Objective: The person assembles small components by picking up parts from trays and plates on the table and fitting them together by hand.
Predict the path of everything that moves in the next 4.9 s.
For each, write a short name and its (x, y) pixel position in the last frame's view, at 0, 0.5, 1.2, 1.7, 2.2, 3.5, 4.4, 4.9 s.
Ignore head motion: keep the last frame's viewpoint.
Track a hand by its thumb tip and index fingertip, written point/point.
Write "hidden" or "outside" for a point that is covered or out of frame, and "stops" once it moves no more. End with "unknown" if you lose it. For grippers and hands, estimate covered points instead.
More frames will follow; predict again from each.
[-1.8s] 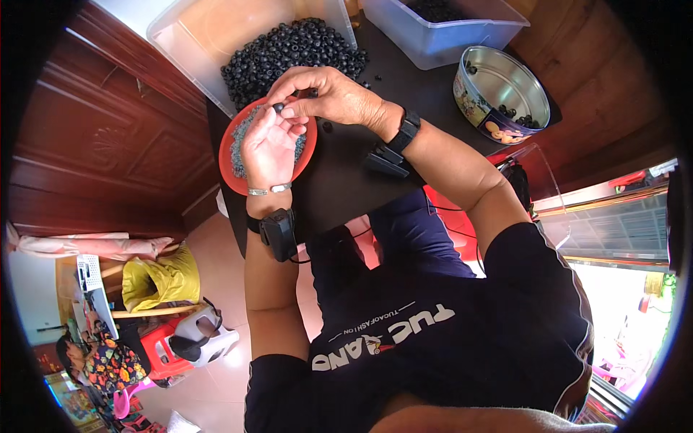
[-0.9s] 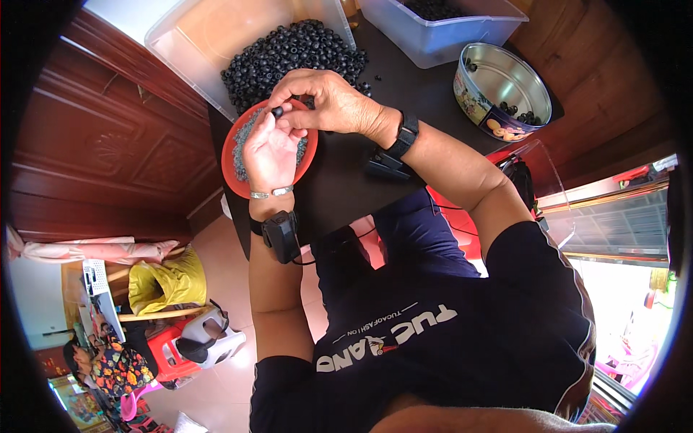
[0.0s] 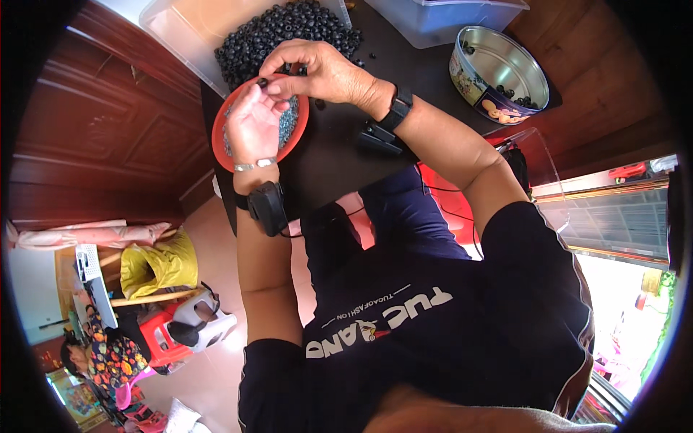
black plastic bead: (262, 82) (233, 174) (248, 179) (256, 154) (265, 164) (272, 166) (289, 175) (297, 176)
small translucent blue insert: hidden hidden hidden (250, 127) hidden (301, 114) (296, 160) (295, 173)
left hand: (249, 86)/(265, 78) (226, 181)/(239, 171) (242, 185)/(253, 177) (245, 160)/(262, 152) (256, 167)/(268, 149) (263, 171)/(279, 165) (277, 181)/(293, 174) (283, 178)/(302, 171)
right hand: (275, 89)/(267, 77) (273, 128)/(264, 126) (271, 135)/(270, 133) (253, 128)/(250, 125) (276, 178)/(264, 166) (299, 107)/(298, 108) (303, 157)/(290, 152) (303, 172)/(291, 168)

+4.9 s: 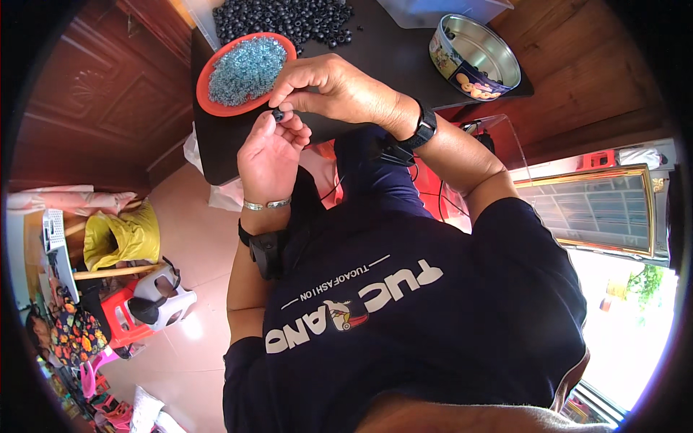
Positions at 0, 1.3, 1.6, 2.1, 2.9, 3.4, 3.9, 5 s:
black plastic bead: (278, 114) (281, 117) (285, 117) (289, 120) (293, 124) (297, 123) (297, 121) hidden
small translucent blue insert: (277, 107) (283, 109) (287, 110) (290, 112) hidden hidden hidden hidden
left hand: (263, 117)/(282, 112) (265, 121)/(282, 115) (268, 118)/(289, 116) (272, 122)/(294, 120) (277, 125)/(295, 121) (282, 125)/(301, 115) (282, 120)/(303, 114) (202, 135)/(201, 129)
right hand: (285, 107)/(275, 102) (292, 112)/(279, 104) (297, 112)/(285, 105) (297, 112)/(288, 106) (304, 133)/(295, 114) (302, 136)/(300, 112) (298, 134)/(300, 112) (325, 55)/(324, 38)

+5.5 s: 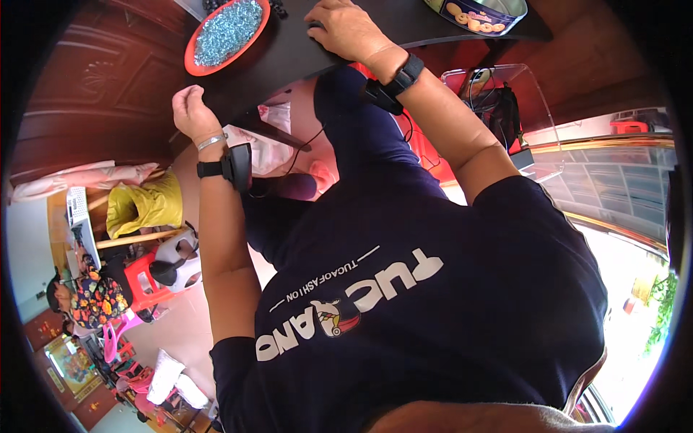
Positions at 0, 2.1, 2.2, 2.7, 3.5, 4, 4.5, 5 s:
left hand: (196, 88)/(195, 87) (202, 97)/(211, 88) (202, 96)/(211, 86) (193, 96)/(203, 83) (186, 97)/(194, 86) (174, 105)/(174, 99) (174, 107)/(173, 102) (170, 109)/(166, 107)
right hand: (312, 30)/(312, 17) (344, 24)/(335, 13) (350, 26)/(340, 14) (342, 20)/(332, 9) (326, 24)/(321, 13) stops

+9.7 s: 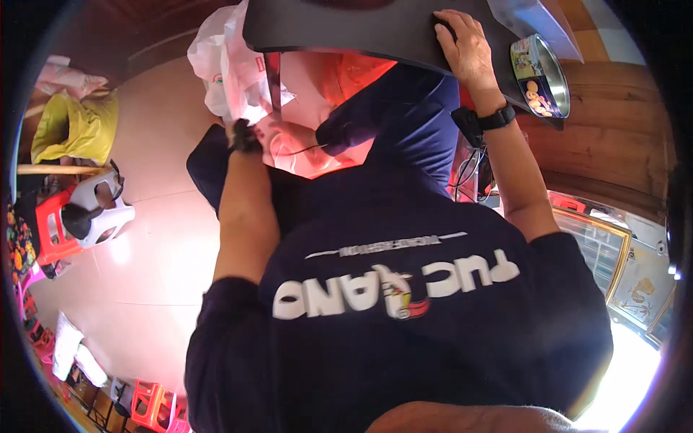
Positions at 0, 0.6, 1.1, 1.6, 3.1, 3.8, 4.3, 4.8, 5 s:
left hand: (237, 116)/(242, 114) (263, 116)/(271, 116) (267, 116)/(273, 110) (209, 99)/(225, 80) outside outside outside outside outside
right hand: (445, 27)/(444, 13) (456, 35)/(453, 22) (455, 35)/(455, 21) (453, 34)/(452, 21) (433, 18)/(435, 1) outside outside outside outside

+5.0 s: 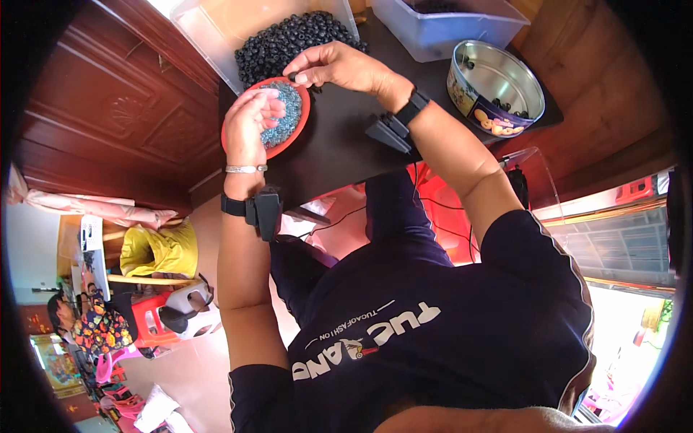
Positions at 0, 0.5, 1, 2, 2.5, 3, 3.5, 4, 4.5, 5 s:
black plastic bead: (292, 77) (273, 113) (277, 125) hidden hidden (284, 141) (284, 145) (282, 150) (251, 159) (246, 164)
left hand: (259, 95)/(273, 94) (260, 114)/(280, 113) (265, 128)/(280, 122) (250, 134)/(273, 131) (226, 139)/(258, 121) (268, 145)/(279, 134) (273, 149)/(281, 136) (271, 154)/(284, 140) (245, 165)/(255, 155) (241, 168)/(249, 159)
right hand: (298, 87)/(289, 82) (283, 108)/(266, 107) (285, 126)/(274, 115) (281, 122)/(275, 119) (290, 159)/(276, 151) (290, 153)/(276, 144) (290, 151)/(283, 140) (290, 156)/(279, 147) (295, 129)/(290, 126) (274, 120)/(272, 117)

